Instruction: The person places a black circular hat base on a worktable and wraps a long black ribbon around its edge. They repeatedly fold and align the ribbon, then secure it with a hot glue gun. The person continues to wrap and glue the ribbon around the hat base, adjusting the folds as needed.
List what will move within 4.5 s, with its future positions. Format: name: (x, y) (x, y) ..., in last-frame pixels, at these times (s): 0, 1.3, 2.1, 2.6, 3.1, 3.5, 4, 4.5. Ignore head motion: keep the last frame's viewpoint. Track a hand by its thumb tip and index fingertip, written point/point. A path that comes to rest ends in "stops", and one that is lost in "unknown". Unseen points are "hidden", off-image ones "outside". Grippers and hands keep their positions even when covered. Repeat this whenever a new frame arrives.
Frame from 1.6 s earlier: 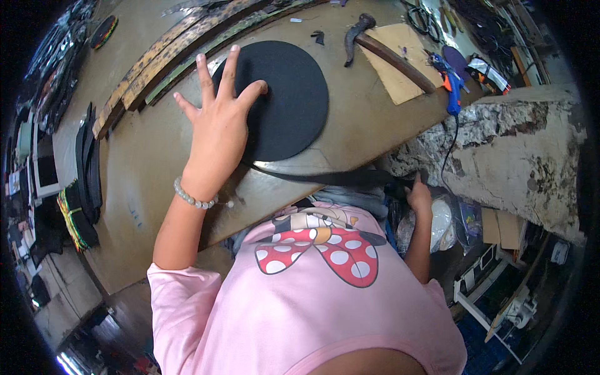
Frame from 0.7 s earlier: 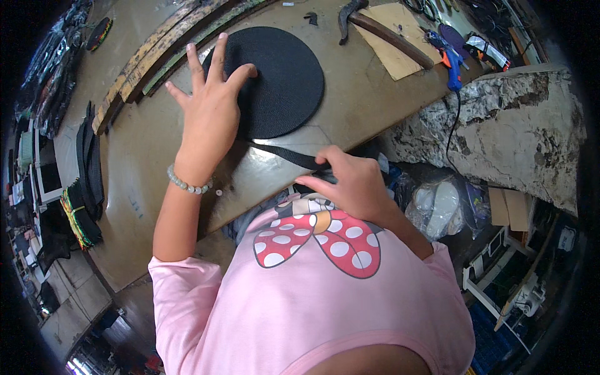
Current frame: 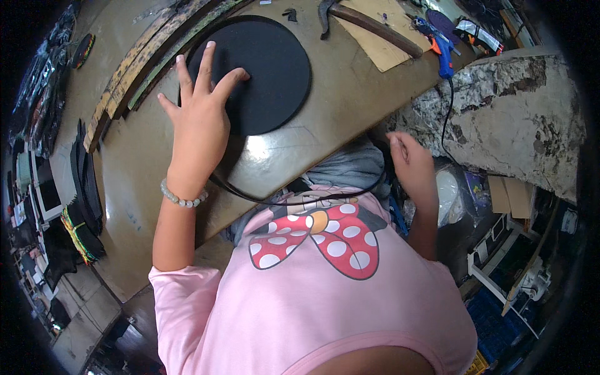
long black webbing ribbon: (347, 195) (275, 146) (210, 21) (272, 87) outside outside outside (133, 12)
left hand: (204, 102)/(236, 74) (199, 96)/(229, 71) (218, 76)/(193, 25) (172, 53)/(179, 63) (129, 16)/(133, 20) (145, 20)/(148, 29) (145, 21)/(149, 28) (147, 27)/(152, 27)
right hand: (391, 147)/(393, 147) (304, 168)/(314, 161) outside outside outside outside outside (146, 4)/(152, 1)

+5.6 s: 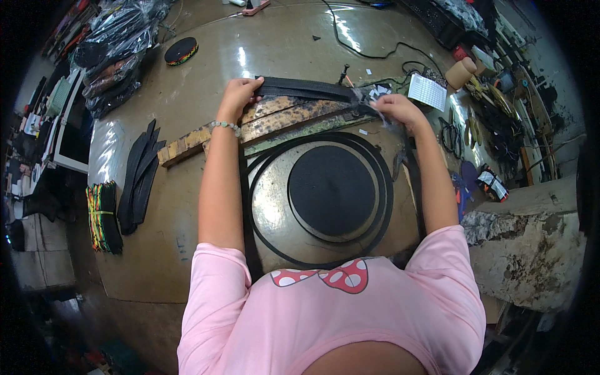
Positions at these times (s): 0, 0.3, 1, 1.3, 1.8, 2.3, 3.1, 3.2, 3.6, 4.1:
long black webbing ribbon: (370, 111) (299, 54) (299, 75) (319, 86) (270, 62) (283, 79) (303, 52) (265, 71) (268, 79) (316, 86)
bunch of black webbing strips: (305, 90) (303, 91) (304, 94) (305, 93) (294, 95) (300, 96) (300, 95) (292, 100) (291, 99) (302, 95)
right hand: (373, 103)/(381, 111) (315, 57)/(313, 55) (334, 72)/(347, 75) (372, 101)/(376, 110) (289, 60)/(290, 57) (302, 76)/(313, 76) (318, 56)/(319, 55) (282, 67)/(284, 64) (274, 77)/(279, 74) (368, 100)/(373, 109)

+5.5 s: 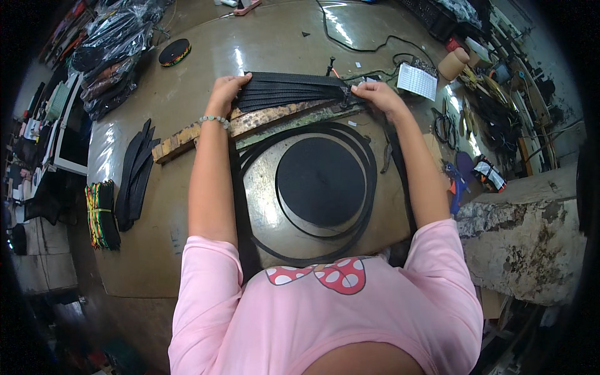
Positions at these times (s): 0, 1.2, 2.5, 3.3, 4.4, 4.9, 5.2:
long black webbing ribbon: (300, 79) (275, 70) (253, 74) (359, 94) (308, 80) (351, 71) (256, 73)
right hand: (352, 87)/(358, 97) (300, 64)/(310, 63) (259, 74)/(265, 70) (359, 84)/(365, 90) (358, 82)/(363, 89) (355, 72)/(359, 76) (263, 68)/(264, 65)

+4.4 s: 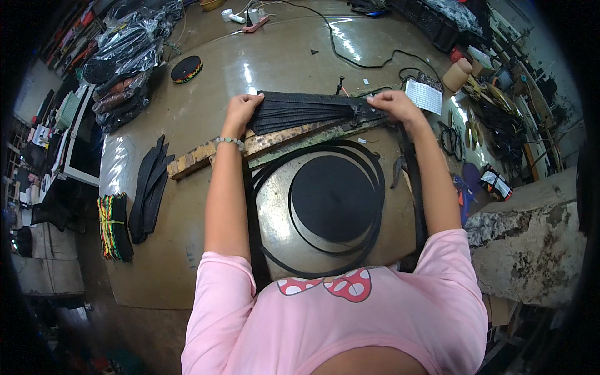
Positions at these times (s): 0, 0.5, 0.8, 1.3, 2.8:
long black webbing ribbon: (319, 98) (359, 89) (268, 92) (299, 90) (395, 89)
left hand: (263, 95)/(262, 103) (262, 97)/(263, 96) (260, 99)/(264, 99) (263, 94)/(263, 101) (284, 126)/(279, 121)
right hand: (366, 99)/(371, 106) (364, 90)/(367, 94) (275, 87)/(276, 84) (329, 82)/(342, 85) (404, 84)/(412, 92)

